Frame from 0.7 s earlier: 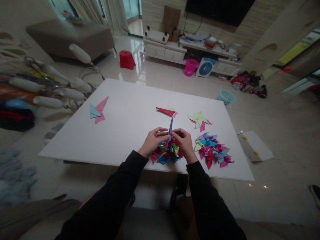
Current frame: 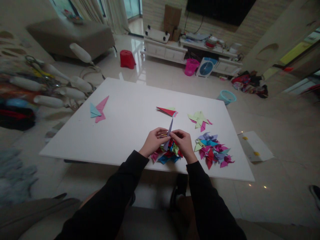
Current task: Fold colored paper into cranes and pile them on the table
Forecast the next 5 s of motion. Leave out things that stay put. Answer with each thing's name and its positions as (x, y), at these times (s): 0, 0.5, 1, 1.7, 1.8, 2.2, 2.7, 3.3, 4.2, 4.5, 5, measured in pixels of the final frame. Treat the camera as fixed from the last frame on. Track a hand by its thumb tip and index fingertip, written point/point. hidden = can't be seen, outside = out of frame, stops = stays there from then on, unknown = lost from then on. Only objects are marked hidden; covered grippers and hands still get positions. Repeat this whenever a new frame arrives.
lavender folded paper: (170, 132) (169, 138) (175, 131) (171, 118) (170, 117) (168, 112) (168, 112) (168, 112) (168, 112) hidden hidden
light blue folded paper: (94, 111) (94, 111) (94, 111) (94, 111) (94, 111) (94, 111) (96, 104) (159, 134) (164, 126) (169, 110) (170, 111)
left hand: (171, 138)/(168, 132) (167, 134)/(169, 134) (175, 143)/(180, 140) (158, 131)/(161, 128) (155, 129)/(158, 127) (125, 119)/(127, 117) (108, 115)/(108, 112) (153, 126)/(151, 126) (156, 128)/(159, 127) (164, 111)/(167, 110) (166, 114)/(168, 111)
right hand: (169, 133)/(170, 135) (172, 132)/(172, 135) (177, 135)/(176, 133) (163, 112)/(163, 112) (158, 107)/(160, 105) (101, 111)/(106, 113) (100, 108)/(101, 110) (165, 138)/(170, 140) (179, 130)/(176, 135) (185, 131)/(182, 135) (185, 131)/(184, 140)

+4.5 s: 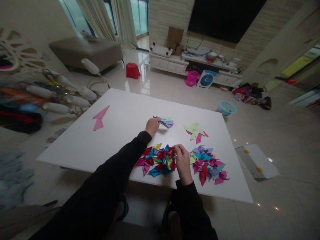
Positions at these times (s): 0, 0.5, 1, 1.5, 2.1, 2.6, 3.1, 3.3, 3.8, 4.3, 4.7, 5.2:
pink folded paper: (98, 124) (98, 124) (98, 124) (93, 133) (152, 145) (155, 152) (151, 152) stops
left hand: (159, 122)/(162, 122) (162, 125)/(164, 121) (112, 128)/(108, 125) (94, 135)/(90, 134) (152, 142)/(151, 148) (155, 148)/(154, 154) (151, 147)/(151, 150) (151, 146)/(151, 149) stops
right hand: (174, 145)/(171, 150) (174, 146)/(173, 154) (166, 147)/(165, 153) (164, 147)/(163, 153) (163, 146)/(162, 146) (157, 149)/(157, 150) (154, 148)/(154, 150) (154, 148)/(153, 149) (153, 147)/(153, 149) (154, 148)/(156, 146) (155, 148)/(159, 148) (154, 148)/(159, 148)

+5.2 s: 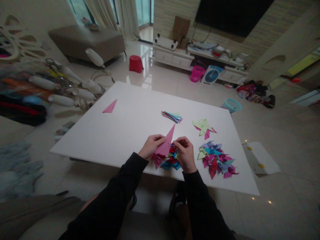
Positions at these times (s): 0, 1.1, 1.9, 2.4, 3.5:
pink folded paper: (166, 144) (180, 125) (176, 119) (174, 116) (174, 116)
pink folded paper: (110, 107) (110, 107) (110, 107) (111, 105) (173, 142)
left hand: (169, 138)/(167, 141) (166, 136)/(168, 136) (149, 129)/(153, 128) (108, 120)/(110, 119) (165, 149)/(171, 146)
right hand: (173, 141)/(177, 142) (181, 123)/(180, 125) (151, 110)/(152, 108) (101, 111)/(104, 111) (173, 140)/(176, 142)

